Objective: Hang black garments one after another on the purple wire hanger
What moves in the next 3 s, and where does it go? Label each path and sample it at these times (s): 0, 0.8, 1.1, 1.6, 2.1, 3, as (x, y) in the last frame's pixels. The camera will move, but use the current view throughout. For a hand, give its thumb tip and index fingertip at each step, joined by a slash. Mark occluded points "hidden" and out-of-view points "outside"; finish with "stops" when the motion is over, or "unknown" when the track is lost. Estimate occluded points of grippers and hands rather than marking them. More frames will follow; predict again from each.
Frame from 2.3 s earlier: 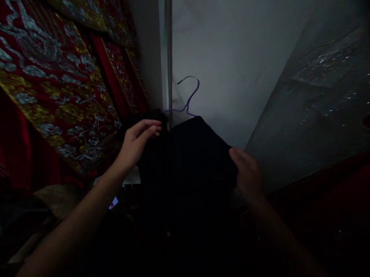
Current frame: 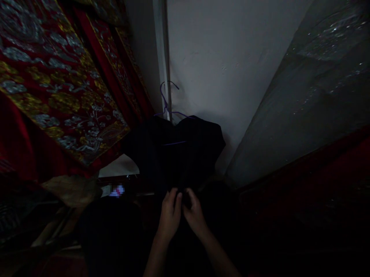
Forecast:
left hand: (180, 194)/(184, 192) (178, 194)/(179, 196) (176, 194)/(176, 202) (186, 183)/(183, 189) (173, 125)/(172, 131) (172, 138)/(170, 147)
right hand: (179, 199)/(180, 191) (178, 200)/(182, 204) (177, 200)/(181, 206) (182, 193)/(184, 199) (178, 189)/(181, 192) (175, 124)/(175, 131)

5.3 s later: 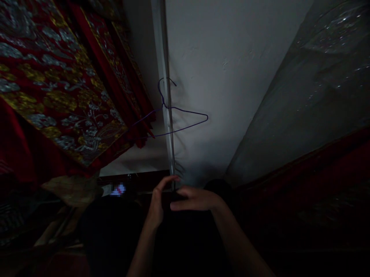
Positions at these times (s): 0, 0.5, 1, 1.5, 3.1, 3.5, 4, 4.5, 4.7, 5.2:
black short-sleeved garment: (185, 235) (180, 211) (166, 216) (175, 212) (177, 188) (193, 201) (142, 214) (171, 178) (172, 189) (169, 189)
purple wire hanger: (166, 117) (166, 117) (166, 117) (171, 124) (167, 119) (137, 141) (140, 165) (171, 109) (168, 122) (174, 121)
left hand: (156, 189)/(174, 182) (157, 179)/(154, 182) (127, 175)/(128, 172) (134, 133)/(140, 130) (118, 126)/(134, 134) (142, 132)/(141, 136) (159, 137)/(171, 141) (137, 163)/(145, 162) (151, 177)/(144, 172) (158, 196)/(152, 190)
right hand: (169, 209)/(174, 211) (193, 146)/(186, 142) (191, 153)/(184, 153) (192, 155)/(186, 157) (249, 106)/(221, 122) (216, 138)/(195, 158) (175, 168)/(175, 143) (194, 134)/(200, 105) (191, 152)/(197, 128) (172, 182)/(173, 188)

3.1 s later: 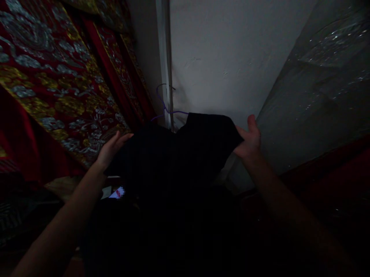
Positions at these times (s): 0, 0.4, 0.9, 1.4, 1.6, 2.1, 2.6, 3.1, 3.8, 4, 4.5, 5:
black short-sleeved garment: (176, 192) (191, 205) (142, 217) (171, 182) (172, 193) (169, 193) (170, 196) (168, 195) (168, 194) (173, 194) (178, 196) (178, 198)
purple wire hanger: (169, 125) (140, 145) (141, 168) (173, 115) (169, 128) (175, 127) stops
left hand: (122, 130)/(136, 137) (144, 136)/(143, 140) (160, 141)/(172, 145) (138, 166)/(146, 165) (151, 180)/(145, 175) (157, 199)/(152, 193) (165, 203)/(159, 195) (169, 205)/(162, 195) (148, 198)/(136, 188) (172, 199)/(173, 197) (181, 196)/(181, 201) (171, 140)/(172, 136)
right hand: (248, 114)/(221, 128) (214, 145)/(194, 162) (175, 172)/(176, 147) (195, 139)/(201, 112) (192, 156)/(197, 133) (172, 186)/(172, 193) (172, 191)/(168, 192) (170, 191)/(166, 186) (175, 194)/(174, 201) (174, 197)/(172, 204) (178, 137)/(175, 143) (178, 138)/(176, 146)

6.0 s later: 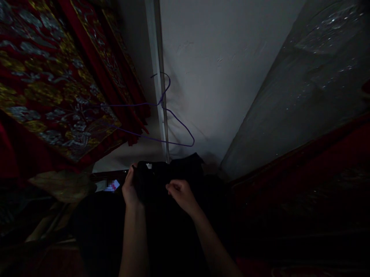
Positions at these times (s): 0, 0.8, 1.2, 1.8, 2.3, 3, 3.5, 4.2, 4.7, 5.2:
black short-sleeved garment: (168, 215) (184, 214) (169, 199) (173, 206) (180, 204) (180, 191) (175, 187) (187, 206) (141, 216) (156, 181)
purple wire hanger: (156, 117) (156, 117) (156, 117) (156, 117) (173, 116) (166, 120) (169, 119) (152, 131) (123, 162) (148, 110)
left hand: (135, 169)/(142, 168) (170, 197)/(173, 195) (140, 169)/(137, 169) (126, 158)/(126, 157) (136, 132)/(143, 122) (127, 120)/(132, 118) (134, 121)/(135, 121) (151, 123)/(162, 128) (121, 159)/(111, 173) (119, 146)/(124, 135)
right hand: (167, 185)/(171, 194) (185, 167)/(185, 165) (183, 128)/(179, 124) (194, 139)/(193, 142) (195, 145)/(189, 139) unknown

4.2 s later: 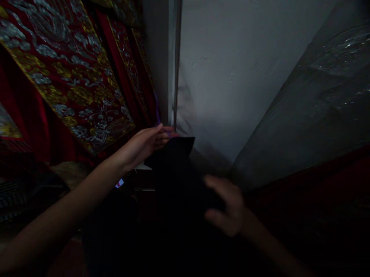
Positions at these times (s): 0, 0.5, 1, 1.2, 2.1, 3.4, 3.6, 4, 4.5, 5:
black short-sleeved garment: (188, 208) (144, 212) (161, 182) (170, 185) (177, 190) (174, 194) (175, 194) (175, 193) (175, 190) (171, 189)
purple wire hanger: (162, 135) (132, 160) (160, 115) (160, 122) (173, 124) stops
left hand: (163, 128)/(172, 133) (133, 157)/(122, 168) (132, 145)/(137, 135) (160, 165)/(165, 148) (173, 190)/(173, 185) (173, 194)/(174, 195) (173, 194)/(173, 194) (171, 193)/(168, 191) (178, 192)/(175, 190) (173, 134)/(176, 132)
right hand: (212, 210)/(198, 185) (183, 161)/(179, 153) (207, 115)/(205, 123) (209, 118)/(208, 125) (191, 180)/(192, 177) (175, 191)/(176, 198) (176, 191)/(176, 197) (174, 189)/(173, 193) (181, 130)/(180, 135) (177, 132)/(181, 139)

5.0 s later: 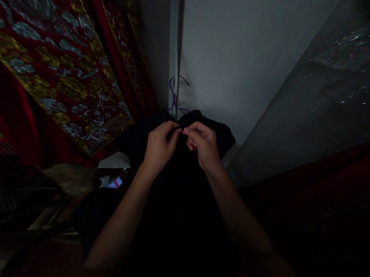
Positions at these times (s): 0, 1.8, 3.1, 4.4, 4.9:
black short-sleeved garment: (179, 189) (172, 192) (165, 205) (186, 189) (182, 188)
right hand: (184, 127)/(188, 135) (171, 183)/(176, 188) (185, 141)/(180, 138) (216, 130)/(217, 134) unknown

